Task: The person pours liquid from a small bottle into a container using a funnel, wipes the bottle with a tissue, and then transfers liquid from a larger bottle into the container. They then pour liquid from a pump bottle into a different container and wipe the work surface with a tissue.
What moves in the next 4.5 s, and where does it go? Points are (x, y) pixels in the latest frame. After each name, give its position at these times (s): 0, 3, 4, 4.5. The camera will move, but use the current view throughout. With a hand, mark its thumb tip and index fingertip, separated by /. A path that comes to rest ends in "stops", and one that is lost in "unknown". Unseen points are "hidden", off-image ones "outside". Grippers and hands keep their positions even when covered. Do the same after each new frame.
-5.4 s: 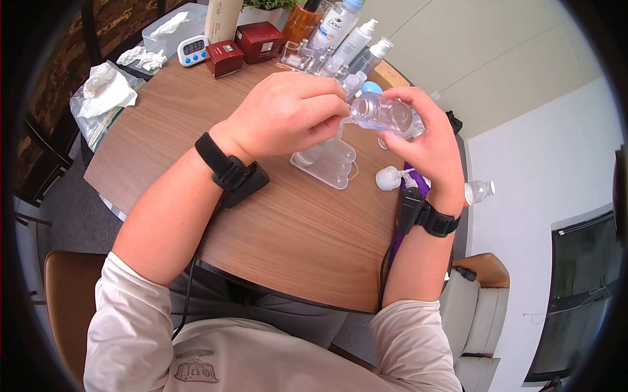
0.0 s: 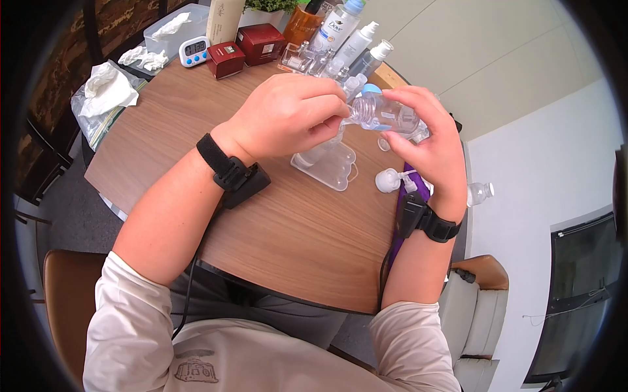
right hand: (391, 136)/(388, 95) (381, 117)/(405, 68) (389, 115)/(411, 65) (390, 113)/(413, 65)

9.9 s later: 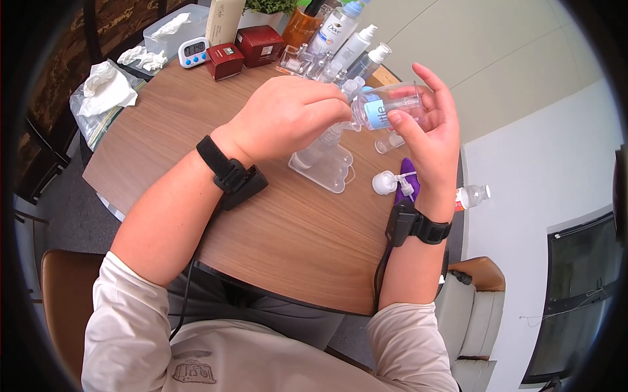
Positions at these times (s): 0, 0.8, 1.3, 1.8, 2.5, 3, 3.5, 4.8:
small clear bottle with blue label: (388, 107) (387, 106) (387, 109) (389, 109) (379, 110) (375, 109) (369, 111) (365, 109)
left hand: (335, 119)/(341, 114) (334, 118)/(339, 113) (334, 118)/(338, 113) (333, 117)/(339, 113) (328, 113)/(331, 110) (330, 117)/(330, 113) (326, 118)/(327, 116) (323, 120)/(325, 117)
right hand: (385, 114)/(412, 66) (383, 115)/(410, 65) (383, 118)/(410, 65) (388, 118)/(409, 66) (383, 118)/(404, 68) (371, 121)/(396, 67) (366, 127)/(380, 81) (358, 128)/(374, 81)

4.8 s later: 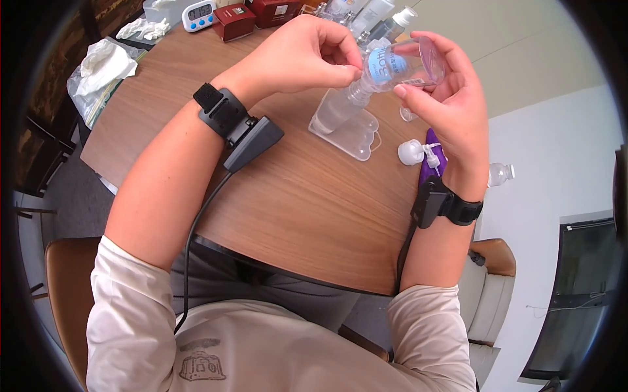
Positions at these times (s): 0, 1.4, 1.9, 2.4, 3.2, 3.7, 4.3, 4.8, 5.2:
right hand: (395, 84)/(411, 35) (388, 82)/(408, 41) (390, 80)/(411, 39) (390, 83)/(411, 37) (390, 80)/(412, 35) (394, 77)/(417, 35) (398, 70)/(416, 38) (395, 78)/(414, 35) (393, 89)/(415, 37)

